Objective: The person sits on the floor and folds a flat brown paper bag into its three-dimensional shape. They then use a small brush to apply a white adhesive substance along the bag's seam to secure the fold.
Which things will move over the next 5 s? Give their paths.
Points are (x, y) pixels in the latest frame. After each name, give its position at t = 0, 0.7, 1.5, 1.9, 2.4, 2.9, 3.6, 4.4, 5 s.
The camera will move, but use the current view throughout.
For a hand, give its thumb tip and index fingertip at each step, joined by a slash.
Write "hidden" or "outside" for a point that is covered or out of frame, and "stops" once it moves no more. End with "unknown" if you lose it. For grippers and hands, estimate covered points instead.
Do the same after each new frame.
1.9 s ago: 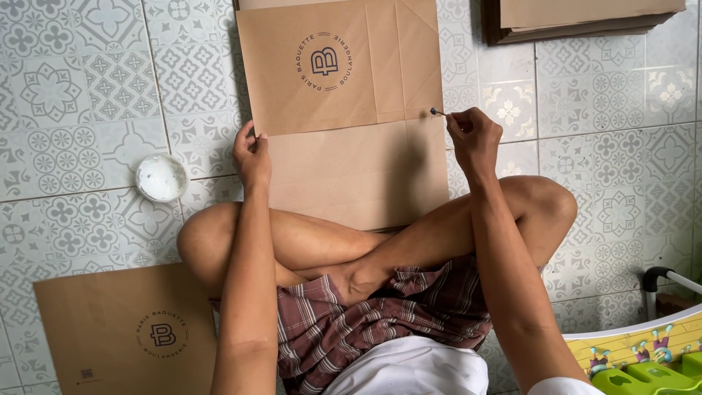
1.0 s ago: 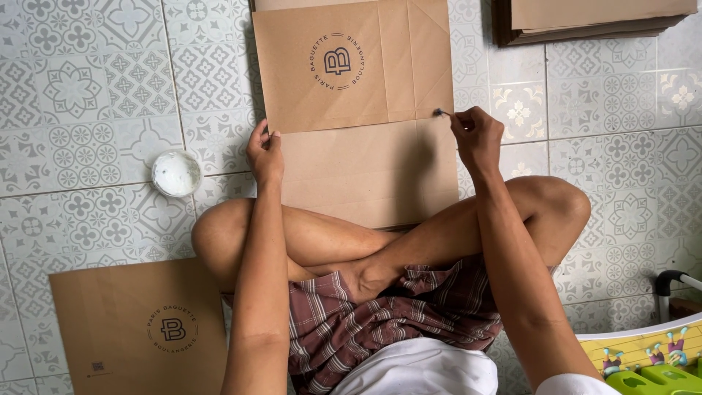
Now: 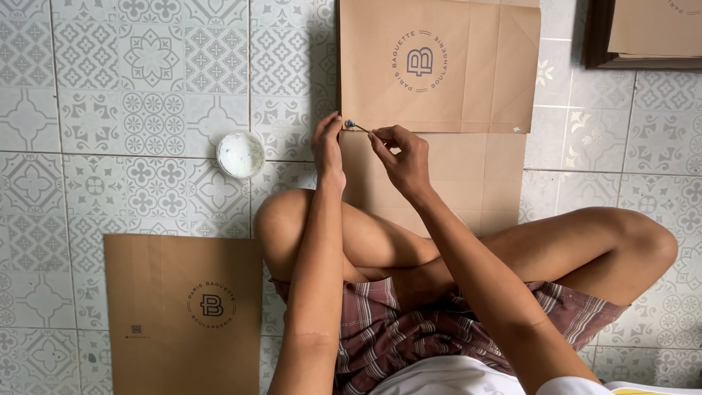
brown paper bag with logo: (437, 66) (445, 68) (466, 100) (467, 99) (461, 103) (458, 101) (468, 104) (472, 110) (473, 107)
small glue brush: (363, 129) (471, 144) (483, 170) (475, 168) (460, 166) (459, 166) (462, 184) (434, 201) (426, 202)
left hand: (341, 116)/(337, 109) (347, 82)/(343, 97) (358, 147)/(357, 147) (361, 142)/(360, 145) (361, 146)/(358, 147) (367, 154)/(359, 132) (384, 154)/(385, 150) (394, 163)/(395, 157) (397, 161)/(397, 154)
right hand: (372, 136)/(374, 137) (484, 153)/(491, 152) (489, 179)/(494, 179) (481, 177)/(485, 175) (466, 174)/(468, 171) (465, 179)/(466, 174) (479, 198)/(473, 193) (450, 212)/(447, 212) (435, 220)/(433, 219)

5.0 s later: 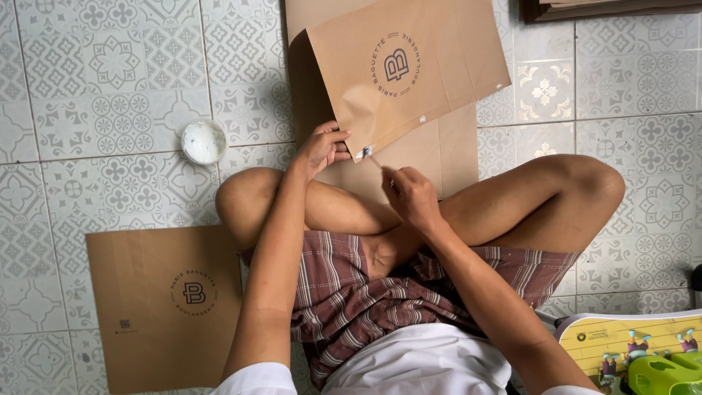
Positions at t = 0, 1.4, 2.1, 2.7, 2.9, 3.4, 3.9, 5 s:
small glue brush: (376, 161) (376, 165) (373, 167) (400, 141) (420, 125) (426, 120) (428, 124) (398, 132)
left hand: (353, 131)/(354, 126) (351, 132)/(352, 128) (353, 131)/(354, 126) (341, 123)/(341, 120) (330, 121)/(331, 123) (331, 122)/(332, 129) (336, 122)/(338, 127) (340, 120)/(339, 126)
right hand: (388, 177)/(385, 176) (387, 178)/(385, 176) (383, 179)/(380, 177) (410, 153)/(409, 150) (432, 132)/(428, 132) (434, 131)/(432, 130) (436, 136)/(431, 135) (408, 143)/(404, 145)

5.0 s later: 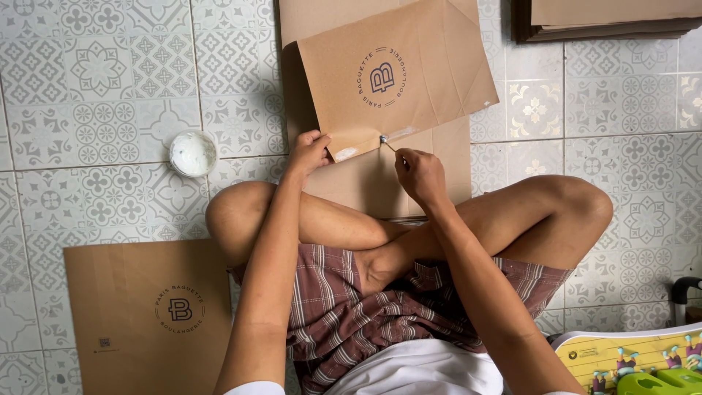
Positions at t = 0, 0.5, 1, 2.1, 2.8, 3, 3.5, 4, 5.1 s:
small glue brush: (392, 148) (422, 136) (419, 136) (394, 148) (395, 150) (389, 152) (384, 154) (378, 156) (384, 154)
right hand: (402, 159)/(397, 161) (431, 146)/(426, 143) (428, 143)/(424, 141) (405, 159)/(400, 160) (406, 158)/(405, 165) (401, 161)/(400, 169) (392, 167)/(396, 176) (390, 166)/(391, 171) (392, 165)/(393, 162)

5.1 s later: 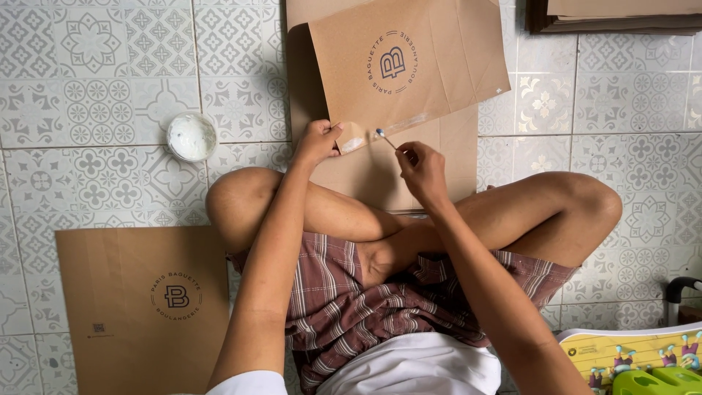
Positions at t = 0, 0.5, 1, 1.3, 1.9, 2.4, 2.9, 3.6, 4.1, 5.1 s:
small glue brush: (391, 143) (376, 150) (364, 155) (363, 156) (382, 148) (358, 162) (358, 161) (369, 157) (359, 163) (356, 165)
right hand: (398, 155)/(399, 152) (380, 165)/(381, 158) (372, 170)/(369, 165) (370, 173)/(368, 167) (386, 162)/(384, 158) (368, 176)/(365, 172) (369, 174)/(364, 171) (380, 169)/(376, 167) (370, 174)/(366, 174) (366, 175)/(363, 174)

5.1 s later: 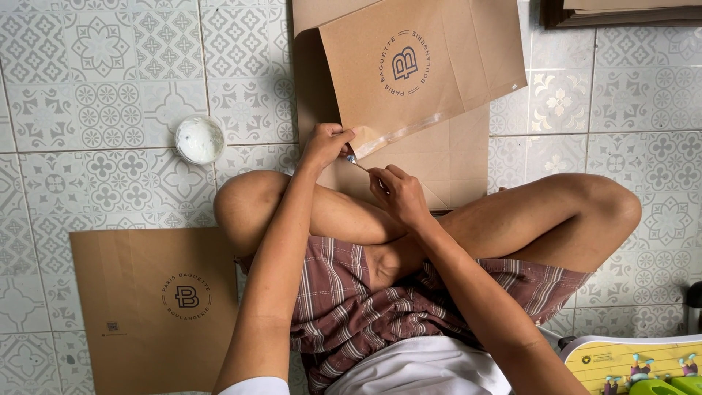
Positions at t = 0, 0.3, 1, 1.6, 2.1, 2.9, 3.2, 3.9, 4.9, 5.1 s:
brown paper bag with logo: (421, 61) (423, 61) (421, 61) (421, 62) (407, 56) stops
small glue brush: (363, 168) (372, 161) (366, 166) (368, 165) (452, 124) (414, 129) (425, 126) (394, 135) (375, 142) (371, 143)
left hand: (360, 131)/(353, 142) (358, 131)/(354, 140) (362, 130)/(356, 141) (359, 130)/(355, 140) (333, 116)/(329, 130) (338, 117)/(331, 122) stops
right hand: (373, 178)/(370, 176) (380, 172)/(377, 171) (374, 174)/(371, 173) (375, 175)/(373, 172) (463, 136)/(457, 131) (425, 138)/(421, 137) (431, 141)/(428, 143) (401, 148)/(398, 149) (379, 155)/(378, 157) (379, 156)/(379, 157)

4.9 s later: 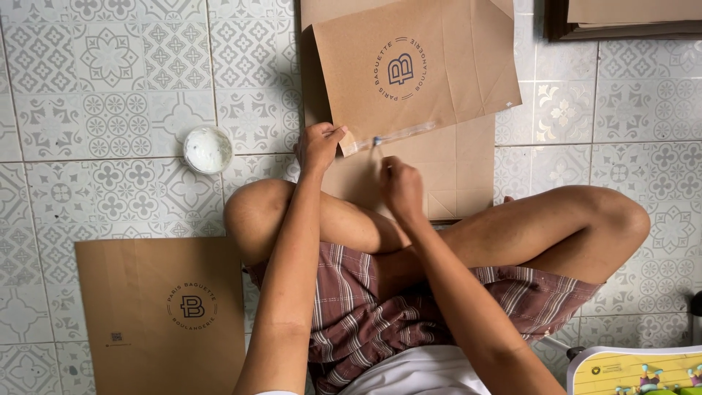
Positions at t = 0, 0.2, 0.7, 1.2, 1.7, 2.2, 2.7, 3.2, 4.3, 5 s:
small glue brush: (381, 153) (377, 153) (380, 154) (388, 150) (403, 144) (404, 145) (421, 139) (426, 139) (385, 151) (448, 129)
right hand: (385, 165)/(384, 167) (385, 166)/(384, 167) (390, 167)/(389, 166) (396, 163)/(396, 161) (409, 155)/(408, 157) (413, 159)/(412, 158) (430, 151)/(427, 152) (436, 151)/(432, 155) (393, 163)/(392, 164) (465, 138)/(462, 140)

